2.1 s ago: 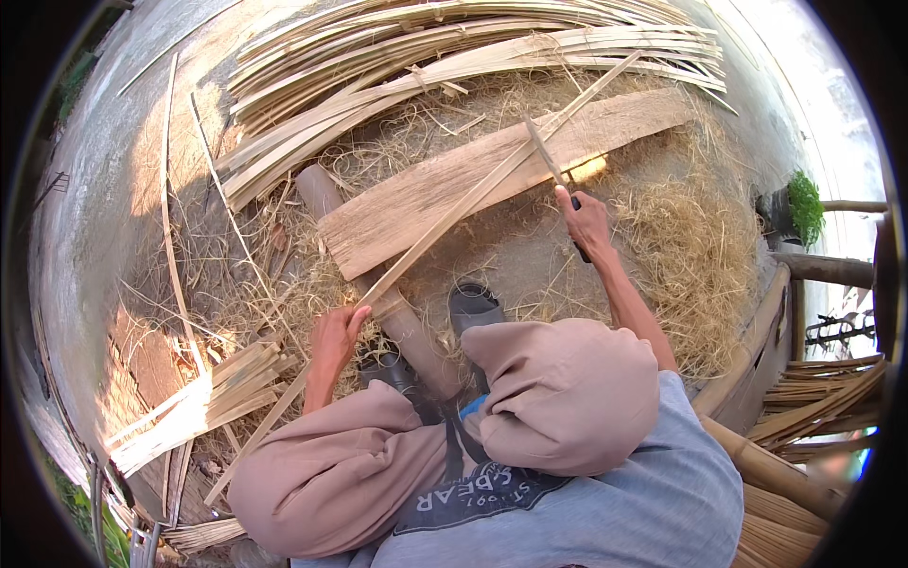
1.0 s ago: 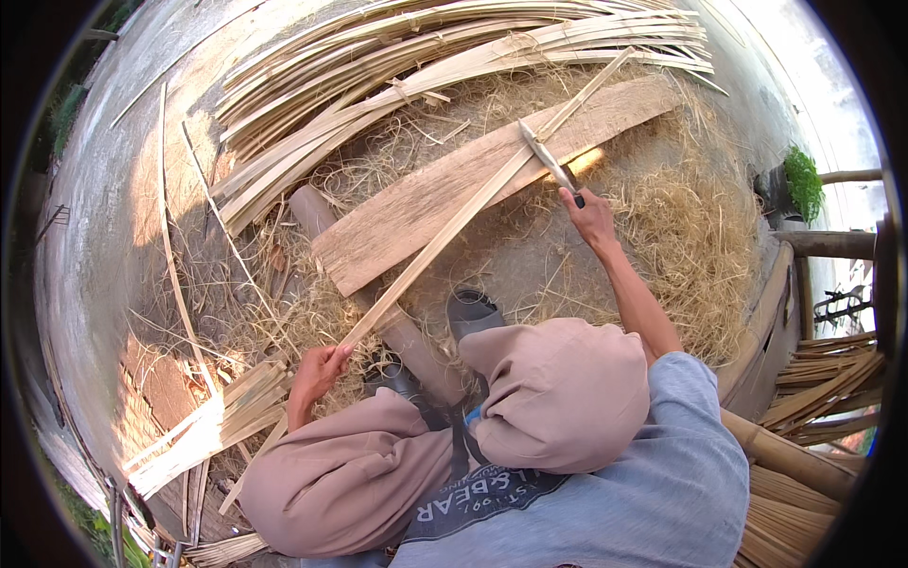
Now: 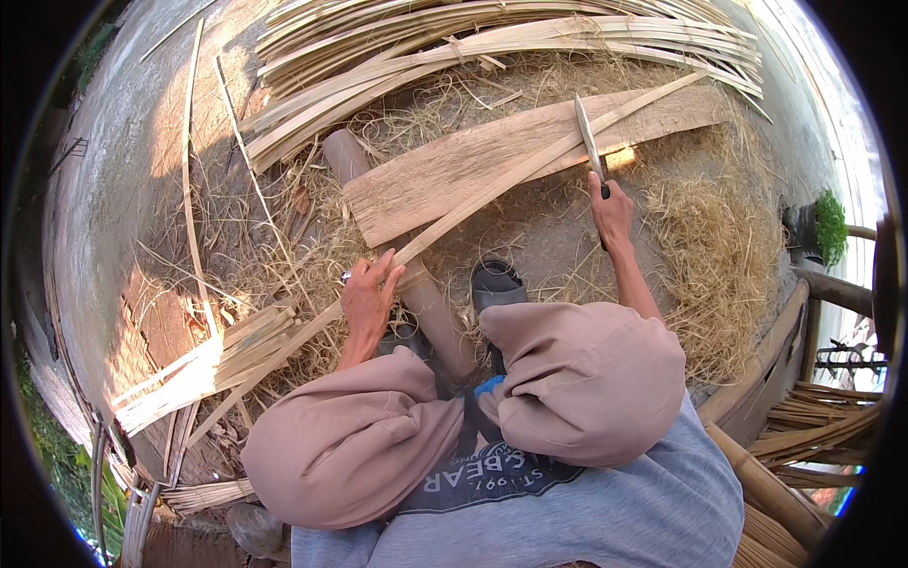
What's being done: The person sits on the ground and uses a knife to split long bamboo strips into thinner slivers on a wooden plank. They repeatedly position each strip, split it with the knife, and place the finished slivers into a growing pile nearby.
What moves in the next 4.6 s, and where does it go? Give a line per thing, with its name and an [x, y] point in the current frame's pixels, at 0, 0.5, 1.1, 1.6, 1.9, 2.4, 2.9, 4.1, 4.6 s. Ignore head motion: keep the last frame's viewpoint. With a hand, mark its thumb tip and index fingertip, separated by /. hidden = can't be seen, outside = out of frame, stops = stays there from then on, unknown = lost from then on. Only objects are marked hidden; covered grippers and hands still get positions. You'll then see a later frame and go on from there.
large knife with black handle: [596, 162] [581, 169] [619, 151] [590, 159] [487, 228] [555, 168] [588, 162] [545, 172] [509, 207]
left hand: [400, 271]/[389, 251] [414, 266]/[403, 249] [415, 264]/[409, 245] [409, 260]/[407, 250] [393, 269]/[393, 254] [390, 283]/[376, 290] [406, 261]/[387, 274] [417, 267]/[406, 243] [387, 278]/[377, 262]
right hand: [592, 174]/[602, 199] [581, 186]/[590, 215] [609, 155]/[619, 183] [591, 173]/[603, 195] [506, 244]/[533, 248] [557, 181]/[574, 203] [589, 177]/[605, 198] [539, 185]/[547, 218] [536, 216]/[557, 229]

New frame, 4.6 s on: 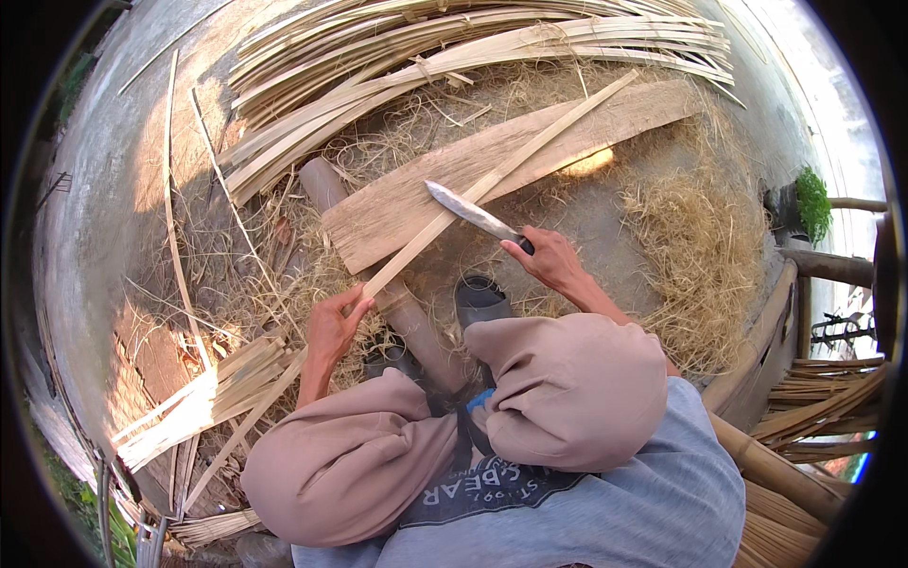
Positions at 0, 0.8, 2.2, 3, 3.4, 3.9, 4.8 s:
large knife with black handle: [487, 222] [416, 287] [460, 254] [584, 161] [461, 254] [579, 166] [615, 169]
long flat bamboo strip: [397, 264] [393, 266] [402, 265] [377, 286] [384, 278] [358, 297] [364, 317]
left hand: [372, 302]/[360, 286] [374, 286]/[373, 288] [398, 281]/[385, 263] [351, 325]/[339, 303] [379, 290]/[372, 275] [345, 316]/[342, 301] [361, 334]/[345, 346]
right hand: [513, 229]/[536, 239] [445, 298]/[470, 293] [493, 251]/[517, 260] [576, 180]/[589, 206] [487, 269]/[510, 272] [575, 182]/[588, 205] [601, 177]/[611, 206]

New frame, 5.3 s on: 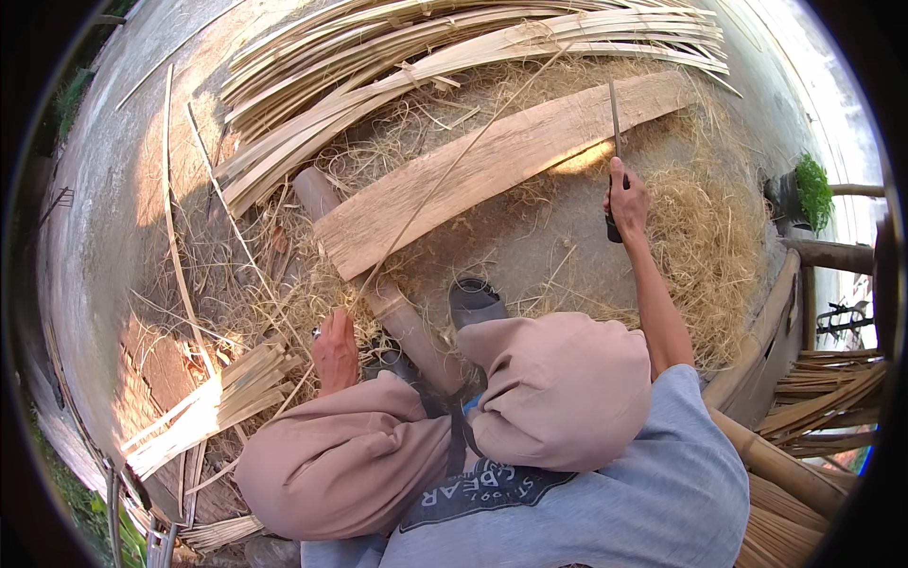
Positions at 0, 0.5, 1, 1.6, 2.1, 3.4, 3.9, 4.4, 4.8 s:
large knife with black handle: [617, 153] [560, 163] [553, 166] [544, 173] [592, 166] [578, 160] [552, 177] [490, 212] [437, 266]
long flat bamboo strip: [366, 285] [369, 290] [364, 292] [349, 310] [347, 314] [355, 311] [370, 292] [382, 281] [380, 283]
left hand: [357, 315]/[349, 317] [353, 312]/[340, 325] [344, 315]/[334, 338] [321, 340]/[313, 360] [321, 343]/[313, 363] [332, 342]/[324, 360] [354, 313]/[344, 333] [379, 290]/[364, 305] [377, 293]/[363, 305]
right hand: [619, 163]/[618, 192] [553, 174]/[570, 198] [543, 186]/[560, 213] [567, 183]/[586, 202] [587, 186]/[600, 208] [586, 175]/[601, 197] [549, 190]/[557, 219] [505, 233]/[531, 243] [471, 270]/[499, 276]

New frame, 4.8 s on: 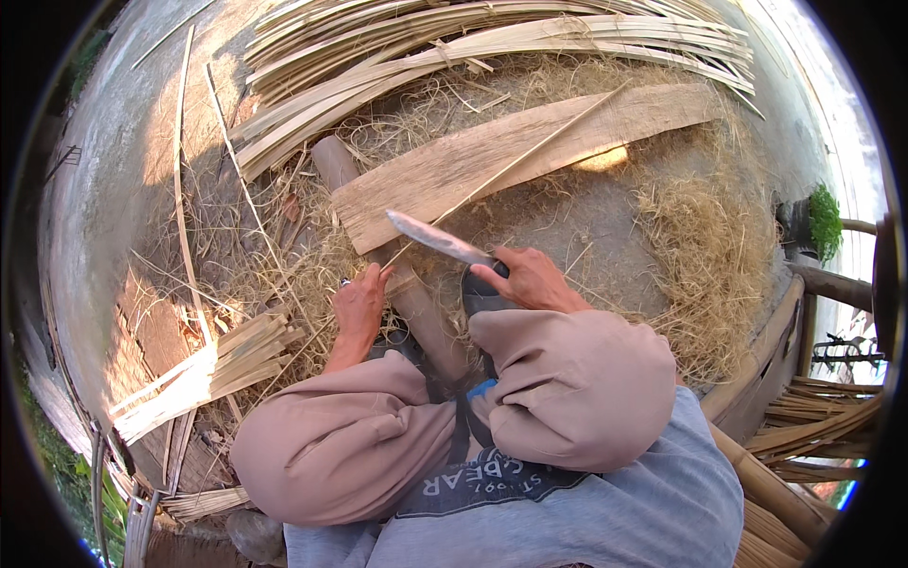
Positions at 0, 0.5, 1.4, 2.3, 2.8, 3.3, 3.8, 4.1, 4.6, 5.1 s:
large knife with black handle: [454, 247] [480, 226] [502, 189] [601, 149] [440, 258] [499, 197] [546, 163] [517, 186] [502, 199] [564, 164]
long flat bamboo strip: [393, 260] [392, 263] [389, 264] [372, 298] [405, 264] [397, 268] [386, 281] [386, 280] [362, 301] [342, 310]
left hand: [389, 269]/[373, 281] [392, 272]/[377, 283] [383, 279]/[368, 288] [351, 330]/[345, 329] [407, 271]/[406, 256] [398, 276]/[395, 260] [382, 284]/[382, 298] [376, 286]/[374, 303] [343, 319]/[341, 333] [348, 297]/[338, 281]
right hand: [489, 255]/[515, 264] [510, 235]/[535, 248] [527, 203]/[551, 221] [605, 158]/[619, 181] [474, 274]/[499, 273] [528, 213]/[549, 229] [557, 176]/[566, 203] [519, 214]/[546, 227] [531, 206]/[553, 220] [561, 176]/[574, 202]

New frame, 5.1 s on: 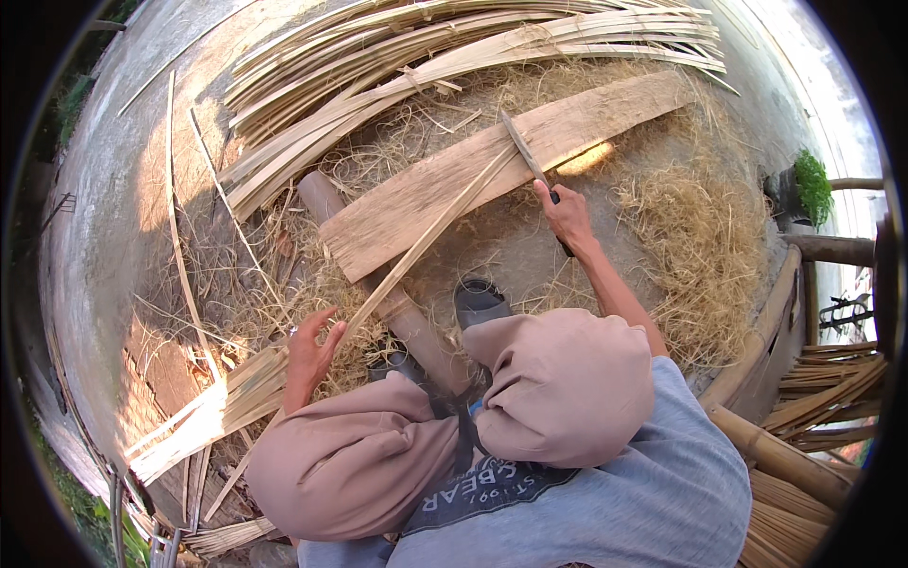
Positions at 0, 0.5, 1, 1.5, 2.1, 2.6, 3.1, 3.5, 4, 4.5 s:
large knife with black handle: [536, 172] [550, 174] [531, 209] [547, 231] [499, 222] [497, 253] [491, 250] [480, 251] [465, 250] [453, 250]
long flat bamboo strip: [340, 341] [399, 293] [235, 420] [203, 402] [223, 426] [219, 435] [205, 446] [213, 439] [205, 438] [205, 438]
thin short bamboo sliver: [173, 319] [173, 319] [173, 319] [173, 319] [173, 319] [173, 319] [173, 319] [173, 319] [181, 325] [145, 280]
left hand: [345, 328]/[334, 313] [405, 293]/[396, 308] [353, 303]/[339, 326] [230, 391]/[226, 382] [255, 404]/[239, 391] [262, 414]/[254, 424] [244, 419]/[248, 413] [239, 406]/[243, 411] [239, 331]/[240, 342] [89, 279]/[102, 277]
right hand: [535, 184]/[552, 207] [541, 197]/[560, 215] [559, 191]/[566, 219] [582, 208]/[585, 235] [545, 209]/[550, 237] [546, 211]/[551, 238] [544, 209]/[548, 237] [542, 211]/[548, 239] [544, 214]/[552, 241] [535, 212]/[544, 240]

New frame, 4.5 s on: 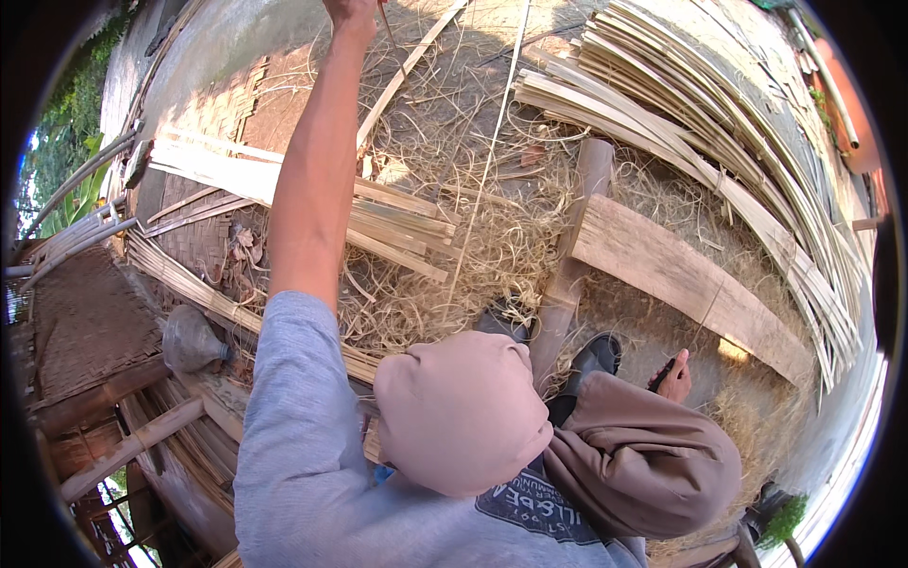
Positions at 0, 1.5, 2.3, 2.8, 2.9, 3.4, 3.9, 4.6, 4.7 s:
large knife with black handle: [691, 342] [718, 347] [724, 360] [711, 391] [710, 390] [736, 400] stops
tied bundle of bamboo strips: [709, 177] [709, 177] [747, 201] [674, 317] [674, 315] [688, 300] [686, 290] stops
left hand: outside [634, 162]/[658, 122] [679, 150]/[698, 135] [547, 295]/[597, 258] [526, 290]/[575, 248] [541, 238]/[574, 212] [562, 208]/[558, 201] [542, 248]/[552, 216] [541, 254]/[552, 219]
right hand: [686, 349]/[667, 368] [665, 356]/[662, 369] [669, 351]/[666, 364] [673, 372]/[662, 384] [672, 373]/[662, 384] [697, 345]/[698, 345] [698, 314]/[696, 304] [681, 303]/[671, 310] [681, 300]/[670, 308]

